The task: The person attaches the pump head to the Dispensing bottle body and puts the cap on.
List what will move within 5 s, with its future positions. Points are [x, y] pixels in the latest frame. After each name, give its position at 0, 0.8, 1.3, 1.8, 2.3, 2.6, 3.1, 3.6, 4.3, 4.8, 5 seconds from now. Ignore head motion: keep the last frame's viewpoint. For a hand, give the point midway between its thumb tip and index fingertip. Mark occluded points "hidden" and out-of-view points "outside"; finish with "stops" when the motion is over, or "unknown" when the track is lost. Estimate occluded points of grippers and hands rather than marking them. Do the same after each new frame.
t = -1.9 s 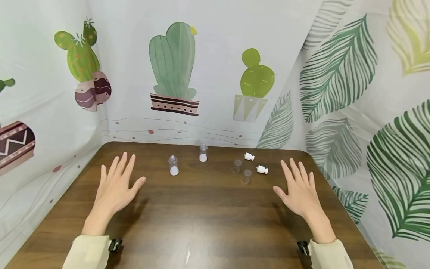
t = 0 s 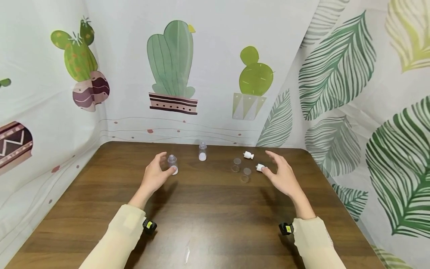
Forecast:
clear dispensing bottle body: [173, 164] [173, 164] [175, 165] [181, 166] [185, 167] [187, 167] [189, 168] [190, 168] [191, 168] stops
left hand: [171, 160] [176, 164] [178, 166] [185, 167] [189, 168] [191, 169] [193, 170] [194, 170] stops
right hand: [267, 160] [267, 159] [267, 159] [267, 158] [267, 160] [265, 160] [264, 164] [263, 168] [267, 167] [265, 163] [260, 163]

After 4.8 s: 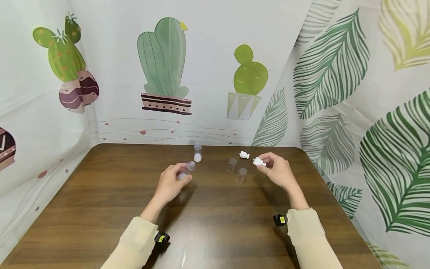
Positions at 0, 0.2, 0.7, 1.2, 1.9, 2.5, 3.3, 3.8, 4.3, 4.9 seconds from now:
clear dispensing bottle body: [187, 170] [188, 170] [191, 170] [195, 170] [200, 173] [203, 175] [204, 176] stops
white pump head: [259, 162] [255, 161] [245, 159] [238, 159] [226, 165] [223, 166] [220, 168] [219, 170] stops
left hand: [191, 172] [192, 173] [195, 171] [199, 172] [204, 175] [207, 176] [209, 178] stops
right hand: [261, 163] [256, 163] [247, 160] [239, 161] [226, 166] [224, 168] [220, 170] stops

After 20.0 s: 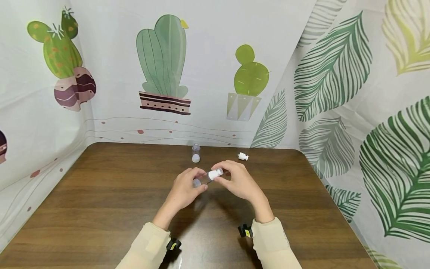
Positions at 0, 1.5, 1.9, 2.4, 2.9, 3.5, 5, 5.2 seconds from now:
clear plastic cap: hidden hidden hidden [241, 176] [241, 177] [240, 177] [229, 163] [226, 163]
right hand: [214, 176] [230, 165] [240, 166] [240, 172] [240, 175] [242, 173] [233, 161] [230, 161]

